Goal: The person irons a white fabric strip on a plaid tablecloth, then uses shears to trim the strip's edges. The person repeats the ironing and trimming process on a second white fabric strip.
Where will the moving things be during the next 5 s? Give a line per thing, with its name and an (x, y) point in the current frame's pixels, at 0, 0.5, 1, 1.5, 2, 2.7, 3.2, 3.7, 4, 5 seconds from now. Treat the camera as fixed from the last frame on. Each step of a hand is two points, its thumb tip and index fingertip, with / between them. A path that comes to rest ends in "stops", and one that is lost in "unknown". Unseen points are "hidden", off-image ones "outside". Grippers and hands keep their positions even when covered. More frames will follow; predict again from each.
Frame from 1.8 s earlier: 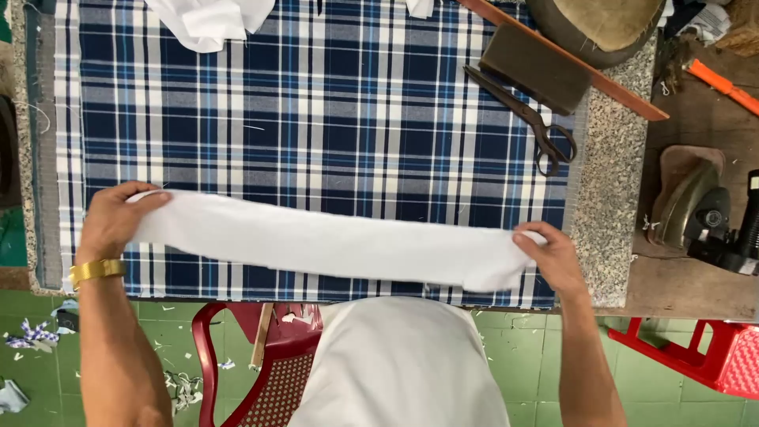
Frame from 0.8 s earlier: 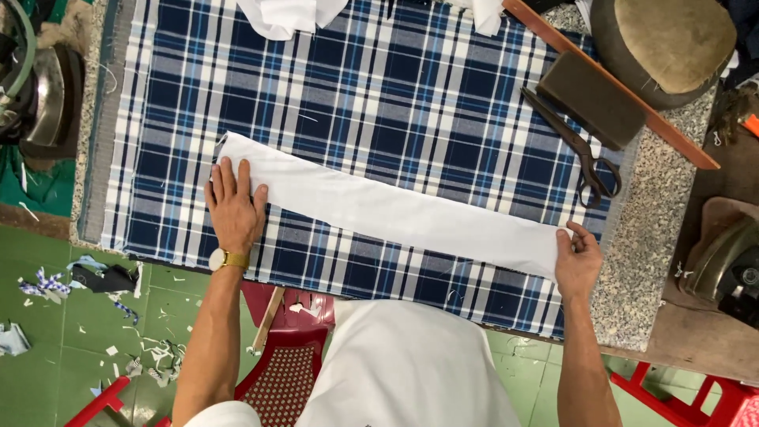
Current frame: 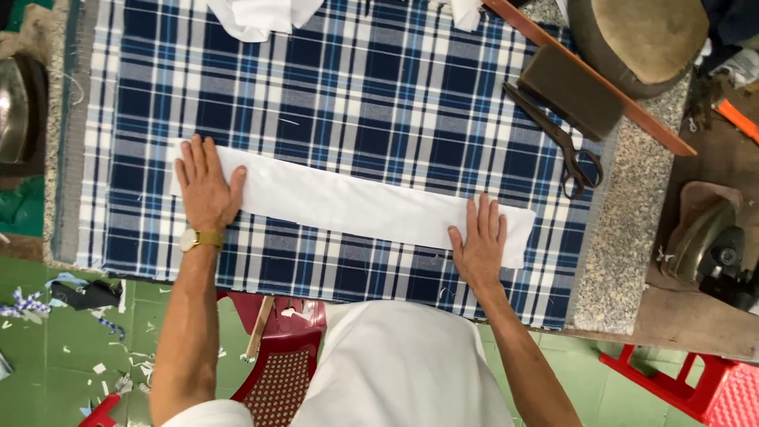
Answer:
steam iron with black handle: (717, 253) (717, 253) (717, 253) (713, 247) (700, 245) (724, 262) (667, 288) (399, 218) (382, 214) (473, 222)
left hand: (246, 167)/(209, 138) (340, 194)/(316, 157) (342, 194)/(318, 158) (352, 193)/(316, 154) (340, 191)/(311, 154) (348, 191)/(331, 158) (342, 193)/(315, 155) (293, 181)/(274, 146) (275, 180)/(258, 141) (269, 177)/(253, 144)
right hand: (451, 228)/(470, 201) (403, 222)/(427, 190) (521, 233)/(550, 212) outside (716, 248)/outside outside (687, 256)/(705, 256) (340, 227)/(364, 198) (332, 198)/(349, 188) (419, 210)/(440, 196)

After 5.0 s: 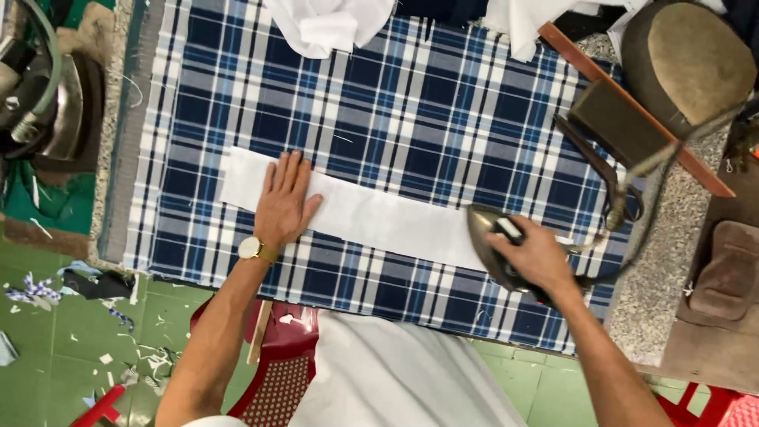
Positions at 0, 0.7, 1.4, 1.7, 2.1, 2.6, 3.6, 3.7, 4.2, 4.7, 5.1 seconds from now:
steam iron with black handle: (512, 249) (341, 172) (586, 253) (576, 265) (384, 216) (229, 168) (422, 233) (441, 234) (335, 198) (265, 176) (401, 228)
left hand: (323, 195)/(308, 161) (286, 190)/(268, 155) (291, 188)/(269, 150) (286, 189)/(268, 155) (286, 189)/(268, 154) (166, 232)/(159, 215) (275, 190)/(260, 152) (276, 190)/(261, 152) (230, 182)/(207, 148) (168, 256)/(140, 235) (323, 171)/(310, 139)
right hand: (477, 242)/(494, 227) (279, 177)/(303, 165) (567, 221)/(579, 218) (562, 236)/(584, 240) (344, 211)/(366, 199) (190, 160)/(219, 158) (395, 215)/(414, 218) (416, 207)/(436, 213) (273, 204)/(299, 206) (197, 179)/(231, 184) (344, 218)/(356, 222)

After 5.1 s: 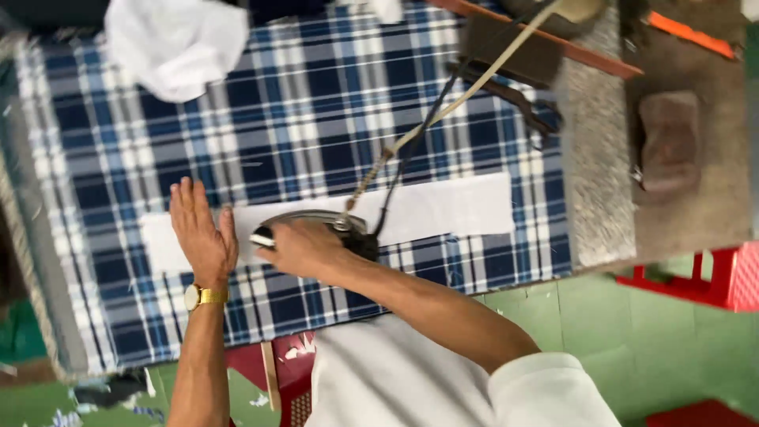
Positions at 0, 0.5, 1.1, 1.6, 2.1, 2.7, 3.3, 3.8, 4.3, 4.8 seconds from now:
steam iron with black handle: (314, 235) (501, 203) (519, 204) (527, 201) (518, 205) (326, 221) (293, 228) (482, 196) (531, 219) (625, 229)
dark rectangular block: (512, 51) (512, 51) (506, 56) (504, 57) (405, 209) (167, 229) (166, 223) (167, 225) (420, 198) (476, 182)
left hand: (228, 209)/(199, 184) (438, 114)/(426, 70) (479, 78)/(497, 22) (492, 91)/(486, 30) (397, 241)/(399, 204) (192, 251)/(148, 236) (193, 242)/(146, 235) (202, 238)/(149, 221) (417, 219)/(435, 190) (479, 203)/(505, 176)
right hand: (256, 247)/(278, 245) (506, 170)/(514, 184) (521, 168)/(529, 178) (524, 165)/(531, 176) (504, 174)/(518, 188) (254, 245)/(278, 240) (233, 246)/(255, 241) (475, 166)/(479, 177) (542, 188)/(550, 203) (643, 195)/(654, 218)

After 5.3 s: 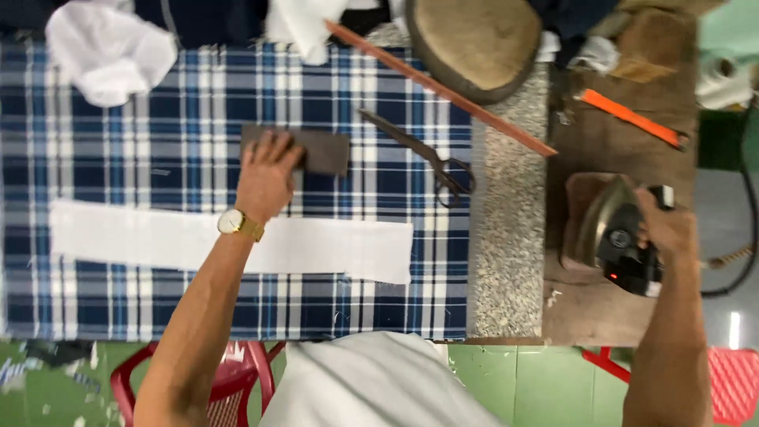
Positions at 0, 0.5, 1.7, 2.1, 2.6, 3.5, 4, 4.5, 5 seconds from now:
steam iron with black handle: (620, 235) (602, 242) (613, 235) stops
large dark shears: (427, 153) (427, 153) (429, 160) (450, 200) (481, 273) (468, 280) (460, 279) (455, 278) (451, 278)
left hand: (289, 176)/(301, 149) (200, 256)/(167, 243) (245, 309)/(230, 296) (358, 339)/(353, 324) (384, 324)/(392, 318) (401, 290)/(409, 291) (401, 279)/(413, 286) stops
right hand: (637, 187)/(643, 211) (557, 198)/(548, 193) (442, 203)/(441, 183) (457, 232)/(450, 211) (517, 301)/(492, 288) (510, 301)/(499, 284) (500, 299)/(489, 280) (492, 298)/(480, 278) (488, 300)/(476, 281)

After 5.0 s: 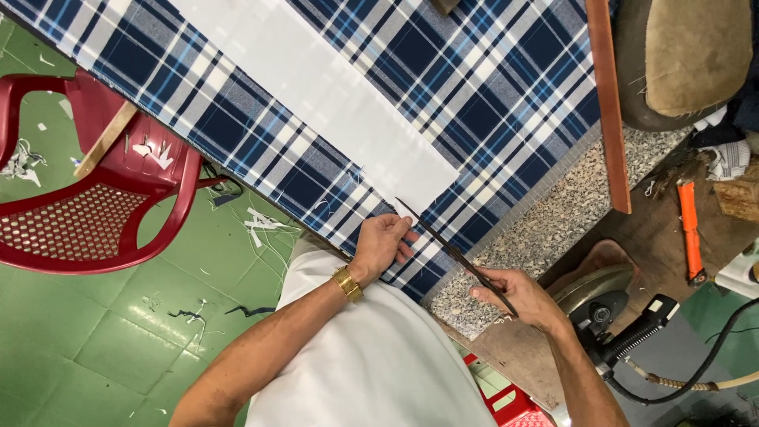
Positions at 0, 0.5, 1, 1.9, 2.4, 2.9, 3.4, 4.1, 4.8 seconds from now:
large dark shears: (453, 253) (439, 232) (425, 217) (427, 219) (419, 227) (380, 189) (369, 182) (357, 163) (353, 154)
short white fabric scrap: hidden (395, 203) (394, 201) (350, 221) hidden hidden hidden hidden hidden
left hand: (411, 217)/(413, 230) (410, 219)/(413, 229) (410, 221)/(413, 229) (347, 233)/(351, 242) (250, 250)/(253, 251) (293, 137)/(304, 146) (271, 114)/(282, 124) (276, 96)/(288, 107) (275, 97)/(287, 106)
right hand: (474, 296)/(470, 271) (462, 273)/(463, 257) (445, 252)/(445, 239) (456, 261)/(441, 242) (446, 268)/(432, 252) (394, 219)/(394, 214) (397, 220)/(398, 221) (374, 191)/(379, 189) (365, 182)/(372, 181)

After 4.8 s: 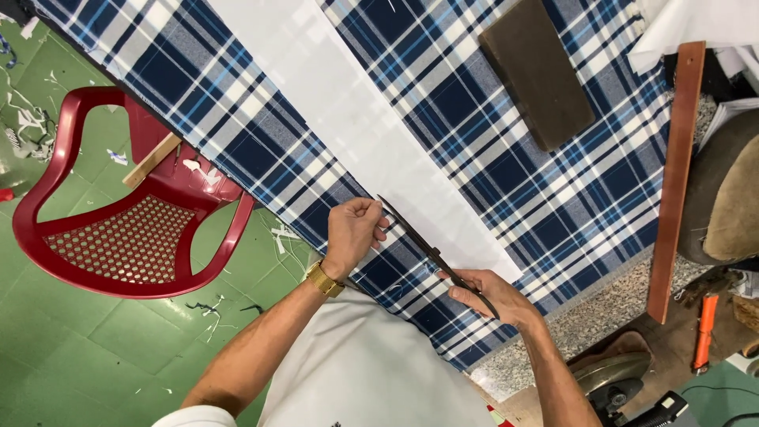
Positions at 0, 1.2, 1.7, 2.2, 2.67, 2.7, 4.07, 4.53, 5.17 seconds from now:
large dark shears: (434, 254) (373, 196) (351, 169) (327, 139) (279, 94) (278, 92) (499, 211) (560, 265) (553, 273)
long thin white fabric sliver: hidden (344, 172) (338, 161) (333, 152) (321, 141) (322, 140) (70, 145) hidden hidden
left hand: (379, 206)/(385, 210) (364, 218)/(369, 224) (364, 217)/(368, 223) (364, 218)/(367, 225) (359, 221)/(356, 231) (359, 221)/(357, 231) (3, 196)/(5, 186) (198, 149)/(180, 115) outside
right hand: (449, 290)/(446, 277) (381, 227)/(386, 225) (359, 201)/(363, 203) (331, 166)/(343, 175) (288, 129)/(301, 147) (285, 125)/(299, 143) (489, 256)/(482, 239) (535, 293)/(545, 286) (517, 306)/(551, 296)

